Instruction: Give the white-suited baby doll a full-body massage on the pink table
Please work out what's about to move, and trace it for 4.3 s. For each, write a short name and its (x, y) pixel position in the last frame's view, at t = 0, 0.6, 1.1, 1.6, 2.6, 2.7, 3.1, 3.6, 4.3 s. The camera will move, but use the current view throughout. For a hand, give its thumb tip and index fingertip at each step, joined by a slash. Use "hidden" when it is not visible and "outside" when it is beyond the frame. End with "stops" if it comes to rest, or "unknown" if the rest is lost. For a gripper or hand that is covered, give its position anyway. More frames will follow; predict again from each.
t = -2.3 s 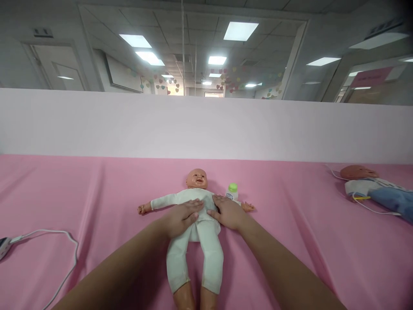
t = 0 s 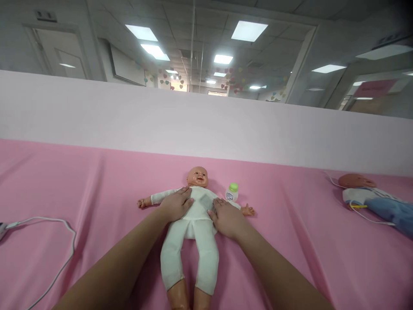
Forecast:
left hand: (194, 199)/(193, 190) (193, 202)/(192, 191) (180, 200)/(181, 194) (149, 206)/(147, 206) (149, 199)/(148, 201) (148, 199)/(148, 200) (153, 201)/(151, 200) stops
right hand: (209, 210)/(213, 200) (197, 209)/(200, 194) (225, 206)/(227, 210) (244, 214)/(241, 202) (243, 205)/(242, 208) (243, 204)/(241, 207) (244, 209)/(243, 205) (243, 205)/(240, 203) (242, 205)/(238, 202)

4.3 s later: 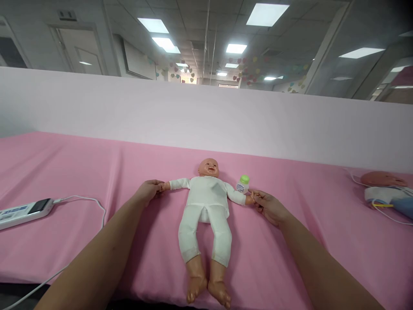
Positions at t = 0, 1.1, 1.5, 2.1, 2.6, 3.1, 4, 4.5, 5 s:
left hand: (167, 187)/(165, 186) (169, 184)/(164, 188) (169, 187)/(167, 185) (168, 187)/(166, 185) (168, 187)/(166, 185) (169, 186)/(167, 182) (198, 196)/(207, 193) (178, 175)/(177, 175) (177, 175)/(176, 177)
right hand: (252, 194)/(248, 192) (250, 191)/(247, 195) (251, 194)/(248, 192) (250, 197)/(245, 195) (249, 191)/(246, 196) (248, 199)/(247, 191) (216, 202)/(205, 199) (245, 184)/(249, 179) (244, 185)/(248, 178)

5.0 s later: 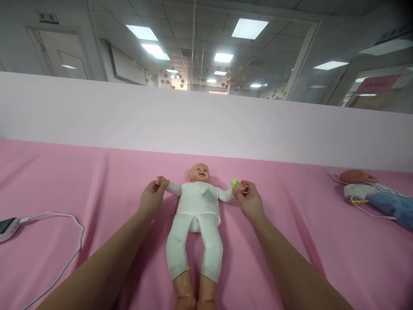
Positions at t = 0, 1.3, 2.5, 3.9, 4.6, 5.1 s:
left hand: (167, 183)/(166, 185) (164, 182)/(163, 183) (162, 183)/(160, 185) (164, 182)/(162, 185) (177, 189)/(176, 192) (161, 183)/(158, 188)
right hand: (235, 190)/(239, 183) (241, 188)/(247, 183) (238, 189)/(243, 187) (240, 188)/(246, 184) (222, 196)/(223, 189) unknown

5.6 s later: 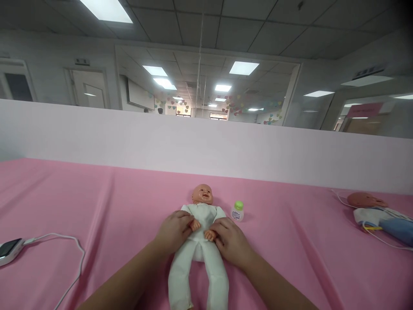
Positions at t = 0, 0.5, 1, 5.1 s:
left hand: (191, 227)/(196, 224) (170, 205)/(168, 208) (168, 204)/(165, 208) (161, 218)/(153, 217)
right hand: (218, 236)/(210, 235) (240, 211)/(243, 208) (245, 212)/(248, 207) (245, 216)/(250, 211)

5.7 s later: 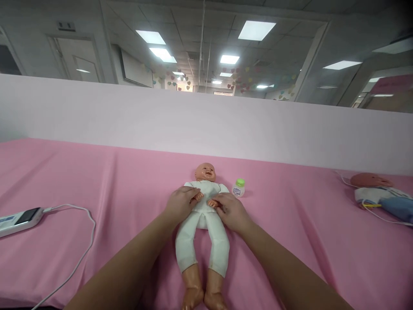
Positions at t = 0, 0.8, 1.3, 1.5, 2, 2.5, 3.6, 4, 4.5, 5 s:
left hand: (200, 196)/(201, 194) (165, 191)/(160, 186) (191, 307)/(200, 259) (178, 290)/(187, 252) (159, 269)/(148, 248) (177, 227)/(168, 215) (169, 300)/(160, 273) (183, 238)/(178, 221) (195, 235)/(186, 221) (175, 283)/(168, 271)
right hand: (218, 205)/(211, 201) (248, 191)/(248, 190) (249, 191)/(250, 190) (249, 191)/(250, 189) (243, 187)/(246, 184) (222, 199)/(219, 191) (249, 194)/(251, 189) (232, 193)/(234, 182) (224, 198)/(222, 193) (247, 195)/(251, 193)

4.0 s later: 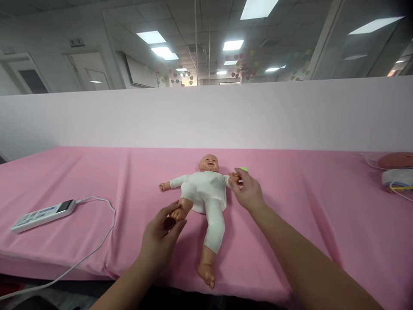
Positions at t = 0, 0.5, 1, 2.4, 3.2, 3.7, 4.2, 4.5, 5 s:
left hand: (183, 219)/(179, 206) (193, 217)/(186, 206) (177, 255)/(172, 246) (174, 250)/(168, 240) (190, 215)/(183, 209) (177, 253)/(173, 242) (196, 211)/(190, 201) (196, 216)/(191, 205) (177, 255)/(174, 244)
right hand: (232, 180)/(234, 170) (224, 186)/(222, 181) (249, 183)/(254, 180) (246, 180)/(249, 181) (221, 189)/(216, 184) (246, 179)/(249, 184) (217, 193)/(211, 192) (219, 191)/(215, 187) (246, 182)/(249, 186)

